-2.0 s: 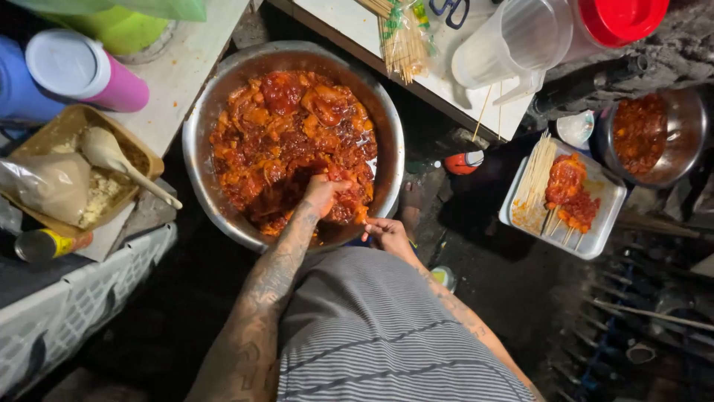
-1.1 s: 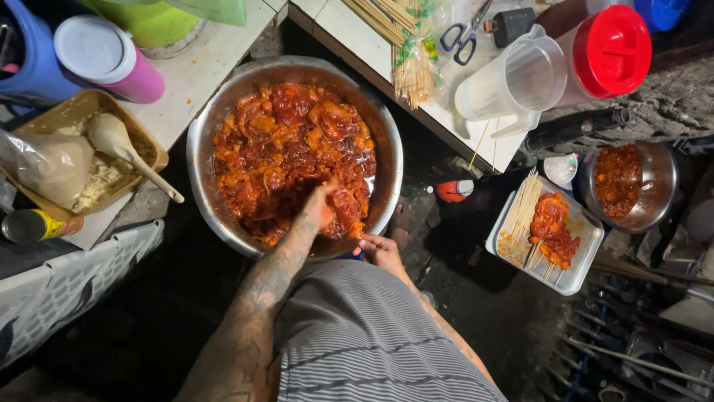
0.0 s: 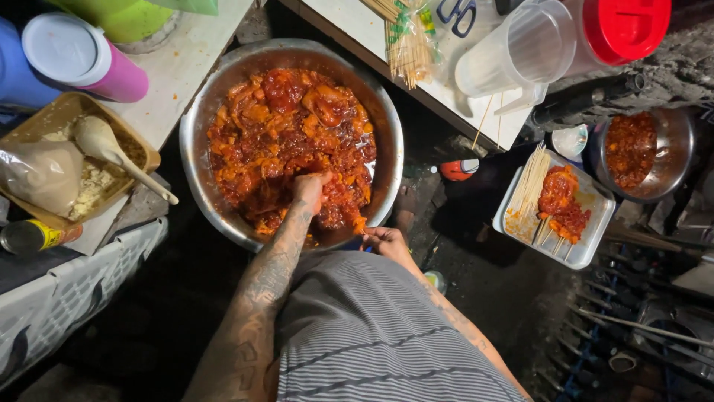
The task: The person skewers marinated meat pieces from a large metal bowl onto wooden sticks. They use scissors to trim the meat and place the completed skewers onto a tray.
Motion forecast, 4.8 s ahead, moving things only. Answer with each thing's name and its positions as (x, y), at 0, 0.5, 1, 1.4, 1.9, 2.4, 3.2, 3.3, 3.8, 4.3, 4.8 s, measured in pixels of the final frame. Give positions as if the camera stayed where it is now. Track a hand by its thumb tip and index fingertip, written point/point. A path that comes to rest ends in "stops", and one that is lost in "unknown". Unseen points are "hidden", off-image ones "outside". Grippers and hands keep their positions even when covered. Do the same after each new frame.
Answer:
blue-handled scissors: (459, 11) (459, 11) (459, 11) (459, 11) (456, 4) (366, 188) (362, 204) (359, 199) (437, 76) (467, 4) (467, 4)
wooden skewer loaded with meat: (345, 209) (343, 211) (346, 206) (311, 206) (291, 195) (300, 180) (299, 189) (297, 184) (300, 179) (305, 161) (337, 174)
left hand: (332, 171)/(328, 175) (334, 178)/(330, 176) (334, 174)/(333, 173) (296, 171)/(297, 172) (290, 160)/(285, 156) (316, 135)/(307, 134) (319, 167)/(319, 169) (318, 166)/(318, 169) (307, 132)/(304, 123) (267, 137)/(261, 133) (316, 146)/(313, 130)
right hand: (361, 237)/(357, 234) (358, 239)/(354, 236) (360, 231)/(355, 229) (414, 94)/(420, 99) (458, 2)/(469, 4) (375, 191)/(354, 207) (374, 239)/(363, 226) (368, 235)/(367, 225) (416, 86)/(428, 104) (419, 64)/(423, 66) (365, 203)/(370, 206)

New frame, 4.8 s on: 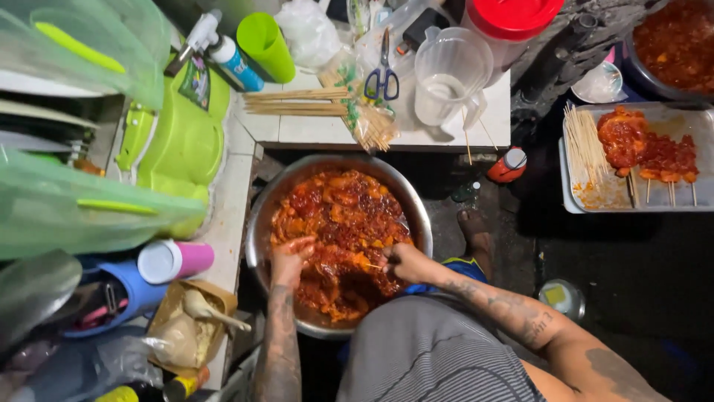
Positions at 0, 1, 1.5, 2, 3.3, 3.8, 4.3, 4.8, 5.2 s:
wooden skewer loaded with meat: (340, 259) (355, 254) (365, 260) (372, 239) outside (686, 150) stops
left hand: (315, 246)/(309, 234) (321, 238)/(318, 237) (333, 240)/(331, 233) (362, 231)/(356, 220) (379, 221)/(378, 223) (369, 255)/(367, 253) (333, 283)/(328, 280) (323, 298)/(322, 294) (380, 289)/(377, 290)
right hand: (380, 269)/(387, 269) (390, 280)/(389, 279) (387, 284)/(388, 283) (399, 283)/(397, 281) outside/(706, 207) (568, 212)/(568, 220) (392, 141)/(391, 142) (389, 132)/(393, 129) (387, 143)/(393, 144)

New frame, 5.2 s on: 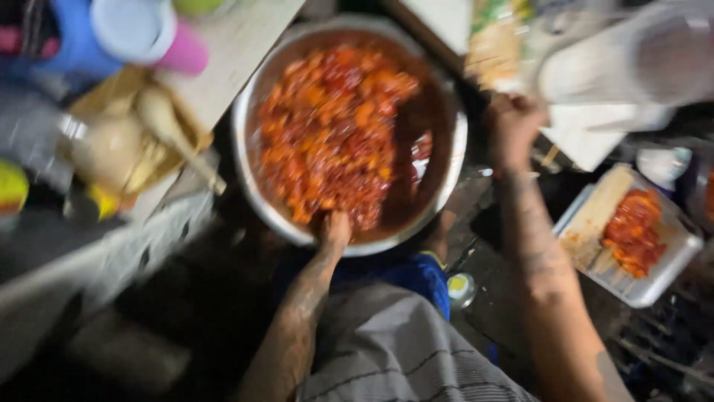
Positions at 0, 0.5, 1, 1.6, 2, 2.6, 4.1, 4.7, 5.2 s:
thin wooden skewer: hidden (428, 197) (443, 210) (382, 202) (387, 206) (392, 203) (400, 200) (424, 165) (427, 173)
small orange meat piece: hidden hidden (354, 184) (345, 147) (358, 158) (370, 165) (377, 169) (428, 191) (431, 200)
left hand: (350, 221)/(344, 219) (355, 219)/(354, 217) (356, 188)/(361, 184) (338, 148)/(341, 135) (355, 153)/(350, 144) (365, 165)/(362, 155) (382, 170)/(379, 160) (355, 193)/(352, 187) (368, 188)/(374, 188)
right hand: (493, 97)/(500, 105) (415, 247)/(417, 242) (423, 254)/(421, 252) (405, 243)/(398, 232) (401, 236)/(396, 240) (406, 234)/(398, 228) (409, 221)/(401, 212) (428, 203)/(426, 196) (433, 212)/(431, 206)

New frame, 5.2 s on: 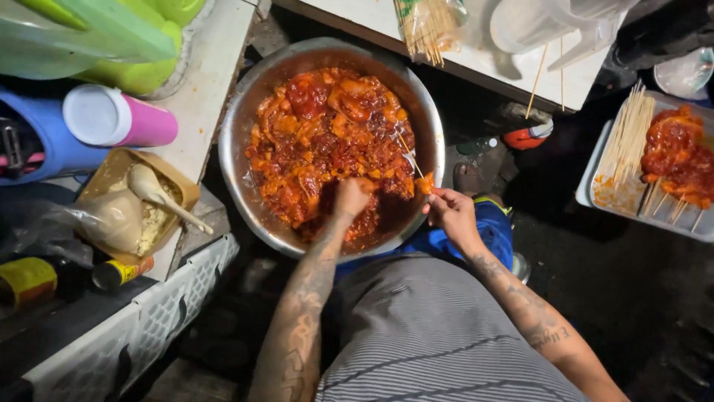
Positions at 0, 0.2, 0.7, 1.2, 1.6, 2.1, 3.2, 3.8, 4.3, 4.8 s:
thin wooden skewer: (412, 160) (412, 160) (423, 157) (412, 174) (415, 170) (417, 173) (449, 179) (415, 150) (401, 165) (399, 171)
small orange meat piece: (424, 184) (424, 184) (435, 183) (422, 198) (427, 194) (429, 197) (461, 201) (431, 172) (419, 187) (417, 190)
left hand: (369, 191)/(376, 189) (344, 183)/(346, 180) (332, 135)/(329, 127) (300, 205)/(294, 204) (344, 206)/(347, 196) (328, 190)/(331, 180) (421, 173)/(416, 151) (347, 178)/(346, 171) (323, 171)/(320, 165) (298, 206)/(297, 210)
right hand: (429, 196)/(426, 191) (430, 195)/(426, 191) (439, 195)/(436, 192) (426, 211)/(423, 207) (431, 207)/(427, 205) (433, 210)/(429, 206) (467, 214)/(461, 212) (438, 185)/(433, 182) (424, 196)/(421, 196) (422, 200)/(420, 200)

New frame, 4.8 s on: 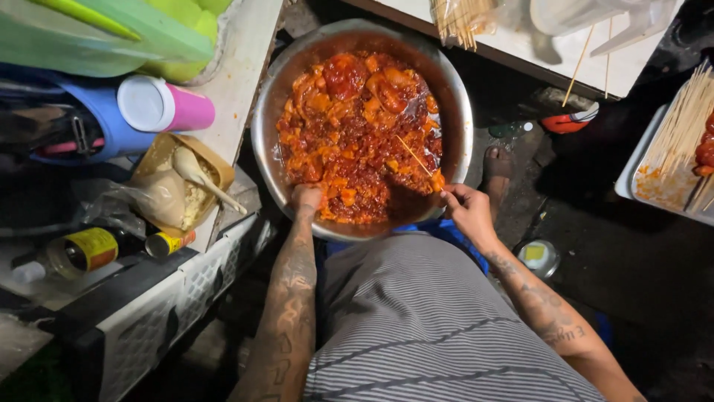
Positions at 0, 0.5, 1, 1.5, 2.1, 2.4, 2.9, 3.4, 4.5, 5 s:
thin wooden skewer: (419, 161) (414, 169) (414, 173) (395, 175) (385, 181) (388, 182) (386, 178) stops
small orange meat piece: (437, 181) (433, 188) (433, 193) (417, 195) (406, 200) (409, 200) (407, 194) (410, 192) (410, 194) (403, 194)
marinated meat strip: hidden hidden hidden (332, 159) (351, 155) (356, 154) (363, 150) (364, 148) (370, 155) (377, 159)
left hand: (322, 190)/(320, 193) (324, 194)/(323, 197) (326, 170)/(326, 180) (344, 155)/(336, 161) (349, 145)/(351, 144) (349, 144)/(354, 143) (356, 144)/(358, 143) (358, 139)/(362, 139) (371, 145)/(363, 143) (375, 149)/(373, 148)
right hand: (441, 192)/(440, 191) (439, 200)/(436, 197) (438, 204)/(436, 202) (424, 204)/(420, 201) (412, 211)/(408, 209) (414, 210)/(411, 209) (413, 204)/(410, 202) (417, 203)/(413, 204) (418, 206)/(415, 208) (410, 205)/(405, 204)

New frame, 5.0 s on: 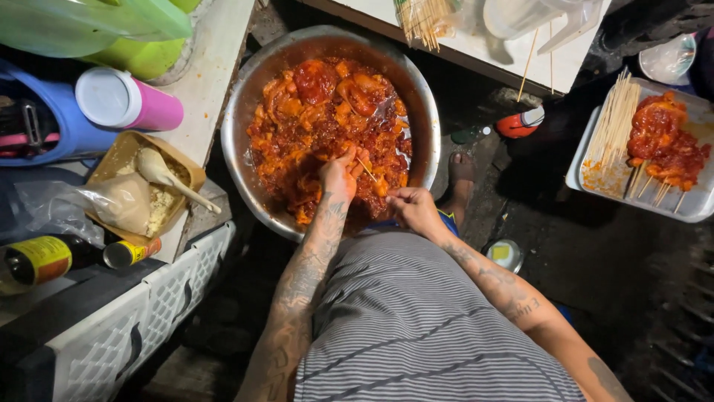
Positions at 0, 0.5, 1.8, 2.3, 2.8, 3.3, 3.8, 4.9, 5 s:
left hand: (352, 149)/(349, 148) (345, 139)/(346, 141) (342, 142)/(349, 142) (357, 139)/(359, 138) (349, 127)/(349, 128) (351, 138)/(348, 138) (356, 144)/(349, 150) (357, 131)/(353, 135) (351, 132)/(348, 136)
right hand: (389, 199)/(384, 199) (391, 197)/(387, 196) (398, 202)/(391, 202) (394, 193)/(390, 192) (399, 194)/(395, 193) (405, 198)/(402, 207) (394, 195)/(391, 197) (397, 191)/(393, 192) (398, 192)/(394, 192)

